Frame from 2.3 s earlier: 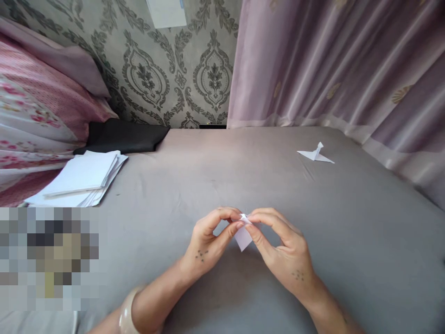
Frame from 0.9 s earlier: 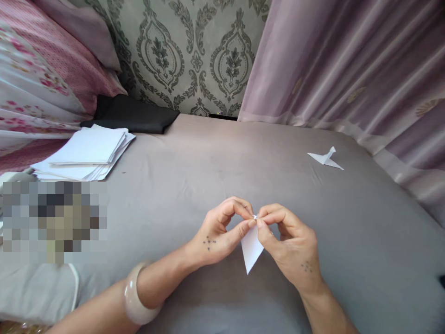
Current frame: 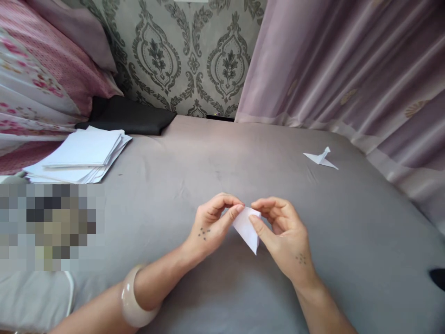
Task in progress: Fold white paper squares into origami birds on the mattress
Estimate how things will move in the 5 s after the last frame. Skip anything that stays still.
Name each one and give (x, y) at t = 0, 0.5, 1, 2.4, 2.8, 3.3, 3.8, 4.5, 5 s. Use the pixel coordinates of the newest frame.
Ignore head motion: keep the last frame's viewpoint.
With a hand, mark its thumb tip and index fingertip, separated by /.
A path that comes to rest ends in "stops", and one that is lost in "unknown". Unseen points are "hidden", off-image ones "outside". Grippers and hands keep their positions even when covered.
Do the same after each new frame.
partly folded white origami paper: (248, 227) (259, 220) (244, 191) (247, 201) (249, 207) (242, 214) (237, 220) (249, 211) (244, 216)
left hand: (243, 207)/(243, 210) (249, 216)/(254, 215) (239, 198)/(237, 199) (250, 209)/(246, 214) (253, 212)/(249, 220) (251, 217)/(249, 221) (243, 204)/(242, 215) (245, 205)/(240, 219) (240, 199)/(240, 216)
right hand: (253, 217)/(262, 206) (255, 221)/(253, 219) (248, 212)/(243, 204) (249, 213)/(247, 217) (252, 210)/(251, 221) (247, 220)/(247, 226) (240, 220)/(239, 233) (243, 215)/(235, 224) (250, 211)/(245, 216)

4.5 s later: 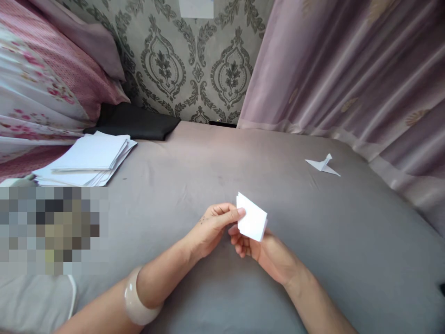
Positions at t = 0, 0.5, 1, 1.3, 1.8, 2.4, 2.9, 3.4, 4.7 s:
partly folded white origami paper: (251, 218) (246, 222) (248, 219) (247, 218) (249, 213) (240, 218) (231, 224) (239, 211) (240, 211)
left hand: (247, 212)/(242, 226) (242, 206)/(242, 222) (250, 217)/(249, 219) (251, 220)/(251, 219) (251, 220)/(256, 212) (246, 210)/(247, 218) (239, 206)/(231, 214) (242, 197)/(233, 202) (233, 216)/(231, 219)
right hand: (245, 221)/(237, 231) (252, 218)/(247, 223) (258, 215)/(258, 217) (257, 219)/(256, 218) (256, 222)/(250, 220) (246, 220)/(241, 224) (235, 222)/(239, 232) (243, 214)/(250, 221) (249, 217)/(247, 221)

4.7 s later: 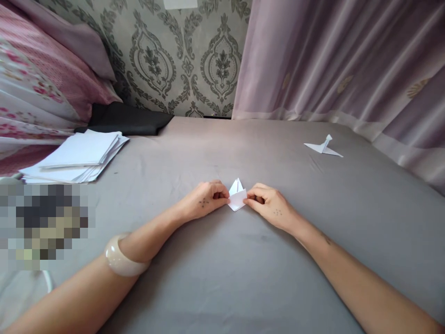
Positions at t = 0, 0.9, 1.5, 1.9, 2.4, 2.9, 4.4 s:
partly folded white origami paper: (237, 196) (238, 200) (236, 194) (237, 197) (237, 200) (240, 192) (240, 204)
right hand: (246, 200)/(245, 205) (258, 208)/(242, 205) (247, 201)/(246, 205) (252, 203)/(241, 205) (258, 206)/(240, 204) (248, 203)/(240, 198) (254, 206)/(242, 203)

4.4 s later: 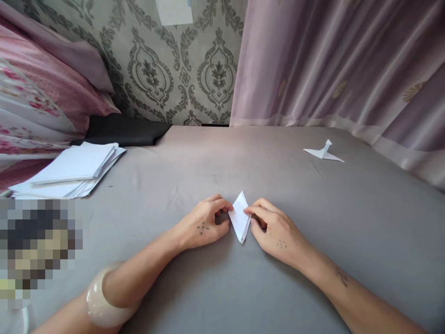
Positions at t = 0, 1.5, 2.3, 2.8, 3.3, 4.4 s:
left hand: (225, 221)/(235, 214) (227, 224)/(233, 214) (229, 215)/(233, 213) (230, 209)/(230, 215) (229, 207)/(228, 215) (228, 222)/(233, 219)
right hand: (255, 219)/(242, 216) (249, 231)/(244, 214) (247, 224)/(244, 215) (250, 213)/(247, 218) (249, 209)/(248, 218) (259, 224)/(243, 218)

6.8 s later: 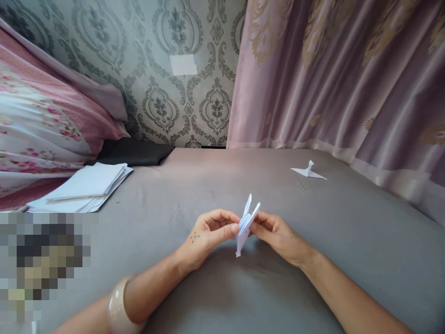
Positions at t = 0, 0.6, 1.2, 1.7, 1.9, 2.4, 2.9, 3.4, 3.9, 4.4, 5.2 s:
partly folded white origami paper: (245, 225) (243, 232) (239, 223) (240, 224) (236, 221) (239, 223) (238, 230) (236, 225) (239, 223) (231, 220) (230, 222)
left hand: (240, 228)/(241, 226) (244, 234)/(238, 233) (238, 220)/(231, 223) (246, 222)/(233, 226) (240, 217)/(230, 222) (231, 222)/(233, 221) (231, 226)/(241, 224) (235, 224)/(240, 222) (241, 218)/(239, 211) (236, 210)/(236, 222) (232, 213)/(229, 213)
right hand: (249, 223)/(239, 227) (246, 224)/(243, 231) (243, 221)/(247, 224) (245, 219)/(244, 224) (241, 227)/(237, 220) (250, 227)/(244, 224) (253, 238)/(244, 234) (247, 235)/(243, 230) (243, 218)/(243, 221) (231, 229)/(230, 239) (246, 230)/(231, 222)

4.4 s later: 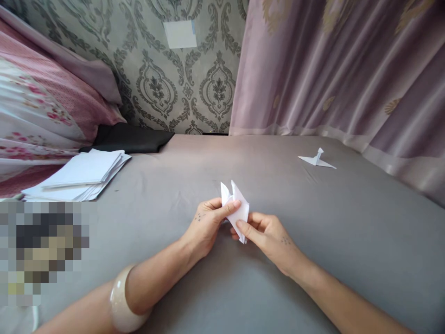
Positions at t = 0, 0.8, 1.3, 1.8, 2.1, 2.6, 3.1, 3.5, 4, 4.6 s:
partly folded white origami paper: (236, 211) (234, 212) (236, 215) (236, 214) (236, 215) (236, 214) (236, 214) (237, 212) (234, 196) (241, 214)
left hand: (242, 201)/(241, 213) (236, 203)/(232, 202) (222, 216)/(233, 211) (227, 210)/(229, 217) (227, 210)/(228, 218) (227, 210)/(226, 214) (229, 222)/(232, 227) (235, 216)/(234, 217) (230, 194)/(236, 201) (226, 213)/(238, 206)
right hand: (236, 220)/(235, 230) (251, 221)/(235, 212) (249, 222)/(235, 219) (246, 210)/(243, 217) (244, 208)/(243, 216) (244, 209)/(247, 214) (257, 222)/(241, 221) (254, 215)/(244, 216) (253, 206)/(254, 195) (249, 206)/(250, 196)

